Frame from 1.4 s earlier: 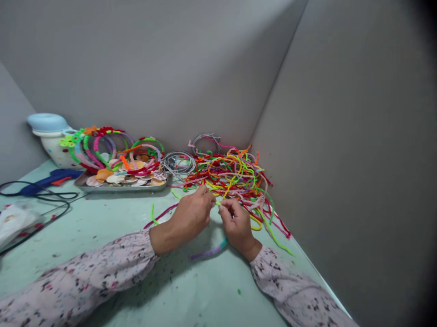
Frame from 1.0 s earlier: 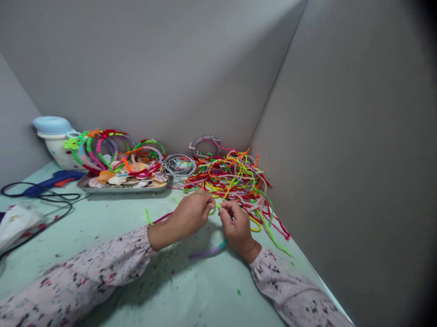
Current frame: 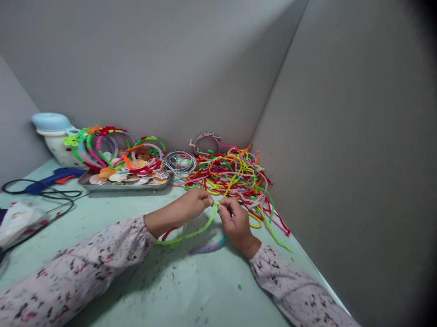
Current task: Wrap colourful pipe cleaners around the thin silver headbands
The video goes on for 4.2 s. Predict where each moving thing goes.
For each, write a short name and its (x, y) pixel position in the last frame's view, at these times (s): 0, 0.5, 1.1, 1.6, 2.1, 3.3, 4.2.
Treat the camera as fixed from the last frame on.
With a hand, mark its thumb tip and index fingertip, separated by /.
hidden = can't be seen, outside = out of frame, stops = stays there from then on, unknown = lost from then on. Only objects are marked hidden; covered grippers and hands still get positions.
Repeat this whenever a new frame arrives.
silver headband partly wrapped in purple and teal: (223, 240) (224, 242) (224, 242) (224, 243) (224, 243) (220, 212) (231, 189)
neon green pipe cleaner: (193, 233) (192, 244) (194, 243) (194, 241) (192, 235) (220, 204) (225, 178)
left hand: (215, 201)/(206, 208) (210, 204)/(213, 204) (212, 205)/(212, 201) (212, 204)/(212, 204) (210, 204)/(212, 206) (218, 197)/(221, 200) (227, 204)/(228, 200)
right hand: (220, 207)/(219, 206) (220, 205)/(219, 205) (219, 206)/(218, 206) (220, 206)/(218, 206) (219, 207)/(218, 207) (234, 205)/(226, 200) (223, 205)/(218, 206)

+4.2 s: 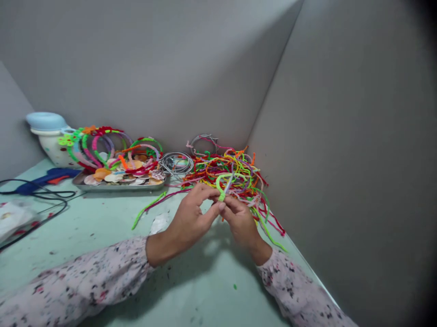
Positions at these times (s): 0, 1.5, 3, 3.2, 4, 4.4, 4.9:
silver headband partly wrapped in purple and teal: (226, 189) (213, 228) (205, 233) (204, 233) (199, 244) (198, 244) (198, 240)
neon green pipe cleaner: (221, 178) (252, 197) (265, 200) (266, 202) (277, 229) (270, 266) (263, 254)
left hand: (222, 204)/(223, 199) (220, 214)/(224, 216) (218, 218)/(222, 222) (218, 217)/(223, 221) (215, 217)/(216, 219) (213, 217)/(205, 216) (220, 210)/(212, 217)
right hand: (218, 205)/(213, 205) (229, 205)/(225, 214) (227, 208)/(226, 216) (228, 208)/(226, 216) (226, 215)/(222, 216) (225, 220)/(214, 215) (227, 210)/(223, 213)

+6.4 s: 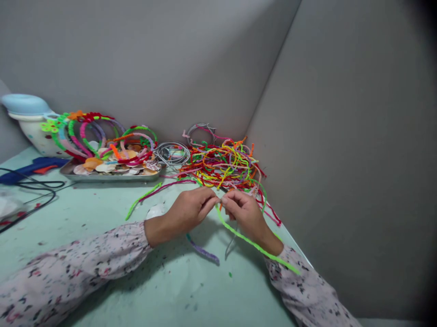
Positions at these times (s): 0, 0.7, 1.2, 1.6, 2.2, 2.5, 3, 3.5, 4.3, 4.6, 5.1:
silver headband partly wrapped in purple and teal: (190, 239) (191, 238) (194, 235) (192, 234) (192, 238) (191, 239) (191, 237) (190, 235) (189, 237) (192, 232) (202, 234)
neon green pipe cleaner: (253, 244) (250, 243) (249, 247) (243, 243) (240, 245) (239, 248) (236, 245) (241, 246) (226, 203) (228, 203) (220, 196)
left hand: (217, 200)/(215, 205) (216, 203)/(217, 203) (218, 200)/(219, 200) (213, 196)/(214, 200) (211, 203)/(214, 203) (211, 203)/(214, 203) (210, 203)/(214, 203) (212, 203)/(212, 201) (216, 209)/(212, 205) (214, 200)/(209, 198) (215, 205)/(213, 202)
right hand: (223, 199)/(223, 206) (223, 198)/(224, 205) (226, 196)/(223, 202) (226, 199)/(219, 200) (219, 207)/(217, 203) (220, 206)/(218, 205) (221, 205)/(219, 205) (222, 201)/(219, 198) (223, 203)/(219, 201) (224, 202)/(223, 187) (224, 194)/(218, 210)

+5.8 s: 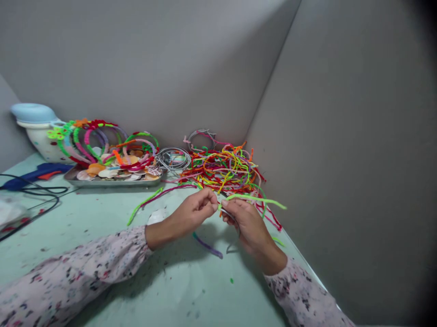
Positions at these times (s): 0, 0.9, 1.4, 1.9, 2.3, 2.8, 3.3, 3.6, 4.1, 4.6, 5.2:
silver headband partly wrapped in purple and teal: (196, 236) (174, 231) (168, 220) (170, 221) (168, 222) (166, 223) (164, 223) (164, 222) (166, 224) (165, 227) (167, 224)
neon green pipe cleaner: (251, 198) (224, 178) (215, 179) (217, 182) (218, 186) (217, 206) (198, 228) (200, 224) (200, 222) (198, 225) (203, 221)
left hand: (218, 205)/(216, 208) (198, 201)/(193, 203) (189, 191)/(184, 196) (191, 192)/(187, 198) (188, 195)/(183, 199) (184, 195)/(179, 200) (182, 195)/(174, 197) (182, 196)/(177, 197) (187, 193)/(186, 199) stops
right hand: (223, 201)/(224, 211) (199, 194)/(204, 201) (191, 188)/(194, 195) (193, 188)/(195, 196) (192, 190)/(191, 196) (189, 195)/(188, 201) (189, 201)/(186, 201) (192, 197)/(186, 195) (193, 194)/(191, 197) (192, 192)/(191, 196) (187, 196)/(189, 193)

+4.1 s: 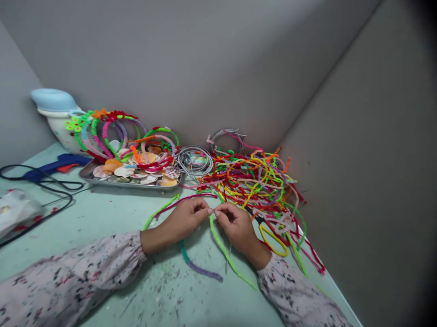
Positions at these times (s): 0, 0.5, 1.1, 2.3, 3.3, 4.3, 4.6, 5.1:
neon green pipe cleaner: (226, 254) (224, 259) (231, 255) (249, 264) (216, 209) (243, 188) (242, 188) (251, 200)

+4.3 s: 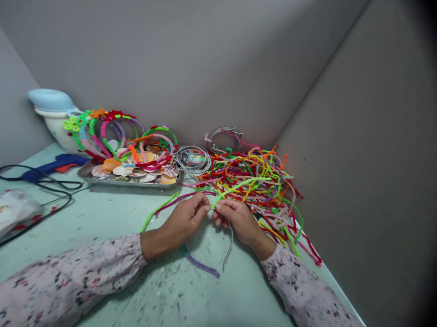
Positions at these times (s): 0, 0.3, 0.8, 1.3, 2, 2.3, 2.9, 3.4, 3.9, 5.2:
neon green pipe cleaner: (240, 183) (240, 183) (249, 195) (245, 227) (218, 256) (203, 257) (200, 255) (202, 261) (201, 265) (207, 262)
left hand: (209, 206)/(209, 212) (208, 206)/(209, 211) (207, 206)/(208, 212) (205, 207)/(206, 211) (204, 207)/(207, 213) (204, 208)/(207, 214) (204, 209)/(206, 216) (206, 211)/(207, 214) (206, 212)/(207, 216) (204, 214)/(207, 218)
right hand: (215, 205)/(214, 213) (216, 206)/(214, 212) (214, 207)/(214, 212) (214, 213)/(211, 212) (215, 214)/(208, 211) (215, 214)/(208, 213) (214, 213)/(209, 214) (212, 212)/(211, 214) (213, 214)/(210, 218) (213, 219)/(214, 221)

